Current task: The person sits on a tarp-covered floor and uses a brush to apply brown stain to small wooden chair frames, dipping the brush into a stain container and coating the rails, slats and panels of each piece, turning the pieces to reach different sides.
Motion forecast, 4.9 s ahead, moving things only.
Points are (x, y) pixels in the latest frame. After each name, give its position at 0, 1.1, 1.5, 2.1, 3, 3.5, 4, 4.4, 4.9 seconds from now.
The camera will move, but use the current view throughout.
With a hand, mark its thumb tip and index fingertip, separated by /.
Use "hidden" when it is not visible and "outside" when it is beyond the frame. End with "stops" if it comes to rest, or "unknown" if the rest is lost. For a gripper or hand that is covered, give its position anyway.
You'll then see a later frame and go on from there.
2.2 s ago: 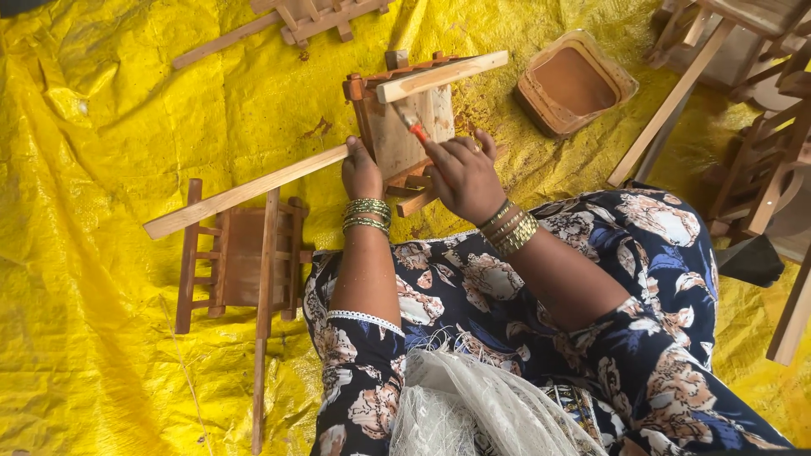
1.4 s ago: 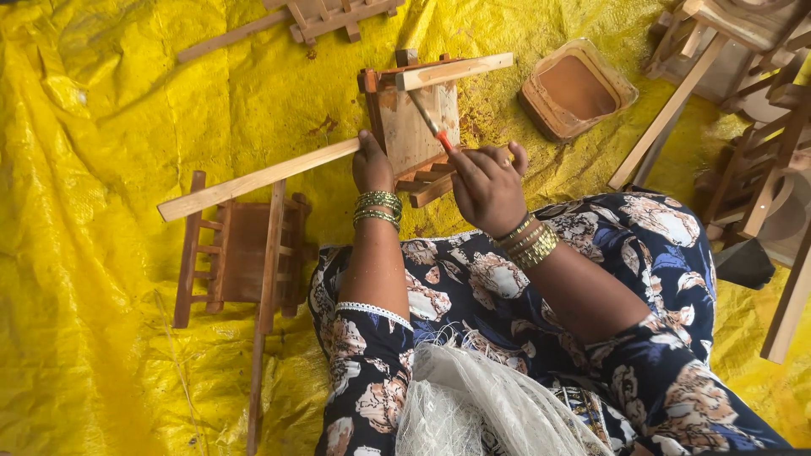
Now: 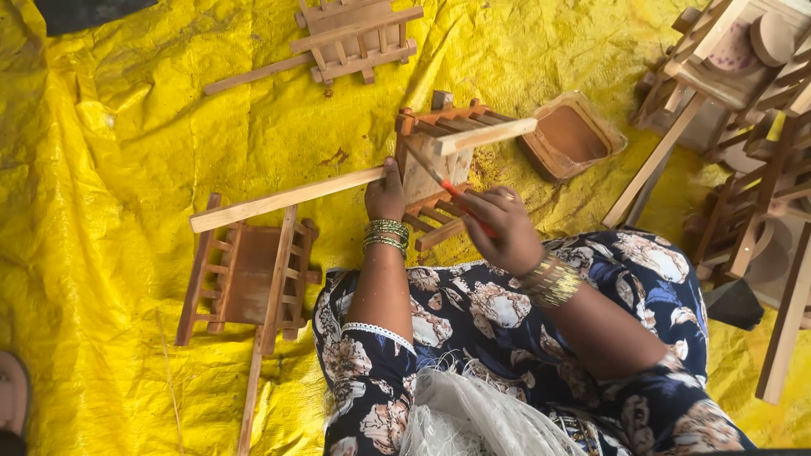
wooden cart-like frame with pale rails and long pole: (438, 167) (468, 170) (465, 173) (471, 173) (474, 174) (471, 176) stops
red-handled paintbrush: (452, 191) (571, 116) (565, 115) (556, 119) (585, 136) (596, 129) (574, 118) (576, 132) (569, 137)
left hand: (393, 156)/(400, 172) (416, 153)/(412, 156) (410, 157)/(407, 159) (418, 155)/(413, 159) (422, 156)/(418, 161) (418, 159)/(414, 162) (408, 162)/(404, 164) stops
right hand: (467, 219)/(459, 195) (584, 117)/(572, 122) (581, 111)/(566, 117) (570, 112)/(557, 119) (599, 115)/(600, 132) (620, 106)/(606, 127) (596, 94)/(573, 110) (587, 113)/(577, 135) (584, 113)/(576, 130)

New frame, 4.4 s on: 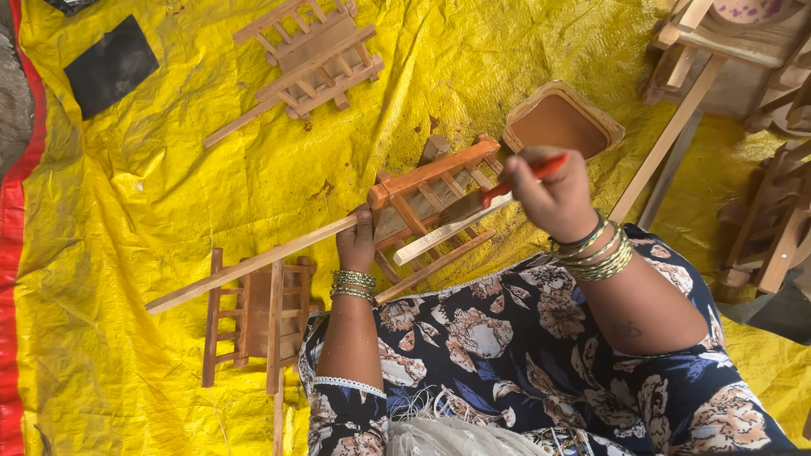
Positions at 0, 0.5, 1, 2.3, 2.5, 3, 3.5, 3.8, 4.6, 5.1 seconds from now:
red-handled paintbrush: (504, 186) (509, 183) (519, 178) (512, 185) (494, 197) (488, 217) (474, 240) (479, 235) (524, 163) (520, 160)
right hand: (512, 164)/(509, 187) (521, 155)/(518, 172) (531, 148)/(530, 165) (509, 181)/(516, 184) (490, 186)/(494, 193) (465, 213)/(479, 212) (446, 247)/(466, 236) (470, 243)/(484, 242) (528, 146)/(531, 159) (529, 135)/(525, 151)

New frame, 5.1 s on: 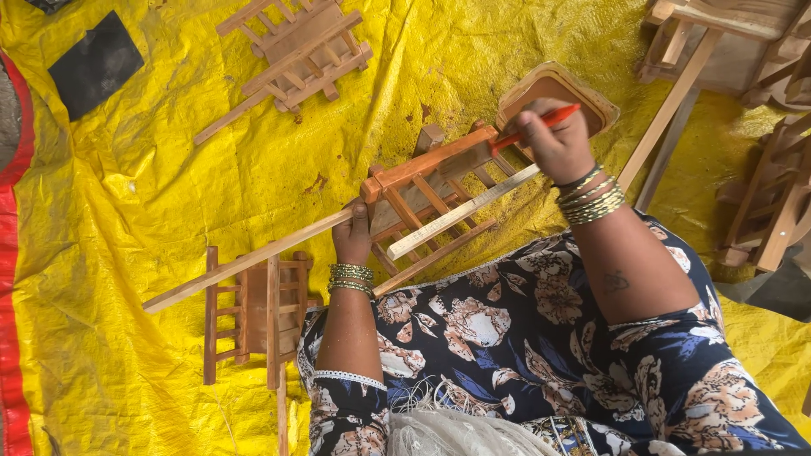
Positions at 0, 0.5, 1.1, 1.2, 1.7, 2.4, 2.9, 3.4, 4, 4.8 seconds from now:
red-handled paintbrush: (513, 139) (482, 162) (482, 173) (491, 177) (470, 189) (494, 152) (541, 143) (532, 121) (527, 126) (511, 139)
right hand: (522, 113)/(519, 131) (472, 154)/(480, 162) (466, 168)/(479, 170) (475, 175)/(489, 185) (456, 204)/(474, 195) (501, 136)/(506, 148) (550, 112)/(549, 129) (546, 94)/(540, 110) (539, 95)/(535, 113) (503, 124)/(507, 140)

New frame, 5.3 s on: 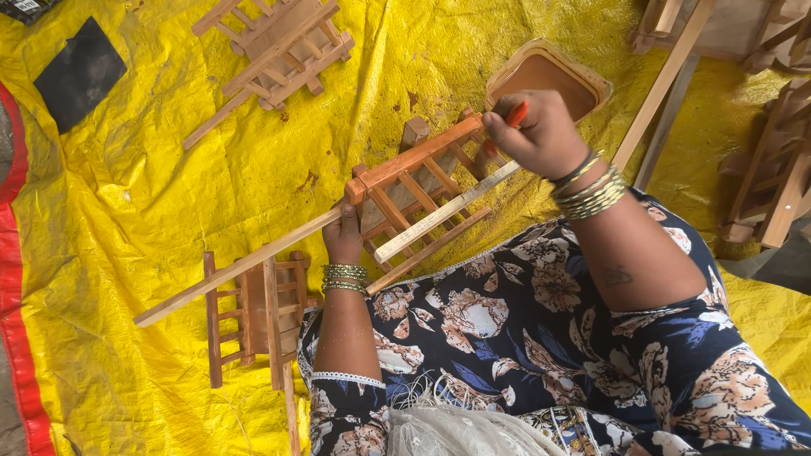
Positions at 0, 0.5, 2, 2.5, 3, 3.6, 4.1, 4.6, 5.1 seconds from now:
wooden cart-like frame with pale rails and long pole: (416, 194) (417, 191) (421, 192) (421, 188) (430, 183) (427, 188) (421, 190) (417, 191) (411, 189)
red-handled paintbrush: (502, 133) (515, 128) (526, 120) (533, 96) (525, 95) (523, 102) (537, 103) (548, 108) (540, 87)
left hand: (349, 204)/(354, 196) (350, 204)/(356, 196) (351, 204)/(358, 198) (353, 200)/(357, 194) (360, 190)/(363, 185) (358, 199)/(361, 191) (352, 199)/(360, 194) (353, 203)/(355, 193) (363, 206)/(357, 197)
right hand: (487, 119)/(501, 139) (515, 106)/(525, 125) (522, 97)/(525, 106) (540, 75)/(541, 83) (528, 80)/(530, 82) (527, 88)/(528, 89) (540, 83)/(536, 84) (550, 89)/(553, 93) (538, 69)/(540, 77)

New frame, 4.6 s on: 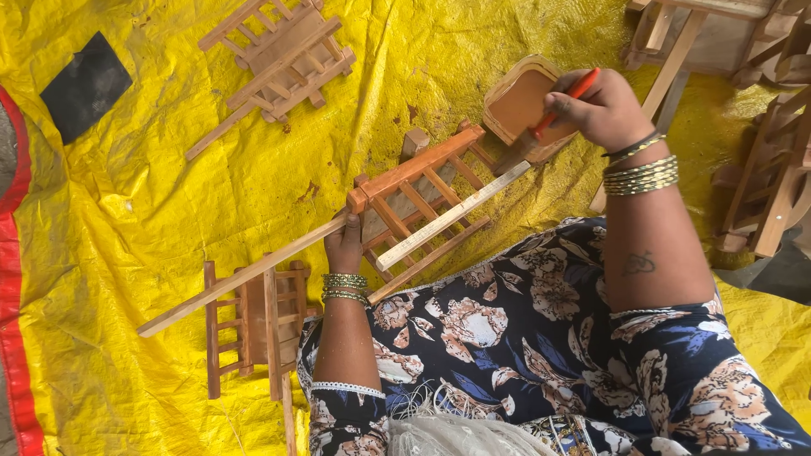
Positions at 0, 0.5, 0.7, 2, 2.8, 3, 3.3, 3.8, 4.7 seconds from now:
red-handled paintbrush: (547, 120) (539, 100) (515, 119) (466, 157) (441, 163) (467, 152) (568, 113) (581, 126) (556, 133)
left hand: (353, 214)/(355, 204) (363, 218)/(357, 208) (363, 219)/(358, 210) (358, 205)/(371, 210) (366, 207)/(376, 220) (366, 208)/(377, 220) (366, 208)/(377, 217) (369, 211)/(381, 218) (376, 213)/(386, 225)
right hand: (550, 102)/(552, 106) (538, 82)/(539, 90) (507, 108)/(507, 113) (474, 168)/(462, 161) (447, 180)/(437, 166) (475, 167)/(469, 160) (570, 111)/(571, 105) (582, 123)/(584, 116) (560, 125)/(558, 121)

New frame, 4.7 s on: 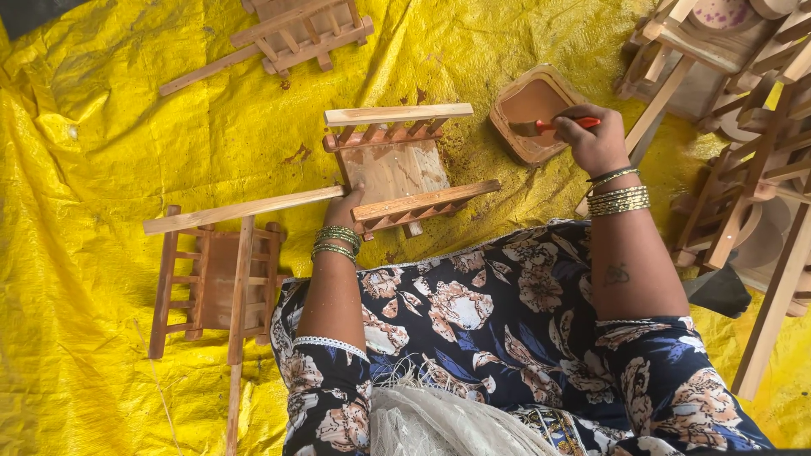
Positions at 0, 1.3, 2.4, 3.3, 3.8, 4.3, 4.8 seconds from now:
red-handled paintbrush: (554, 125) (556, 131) (481, 141) stops
right hand: (559, 118)/(556, 115) (562, 123)/(562, 119) (486, 157)/(483, 149) (486, 146)/(485, 141) (484, 148)/(483, 141) (479, 148)/(480, 144) (484, 146)/(483, 137)

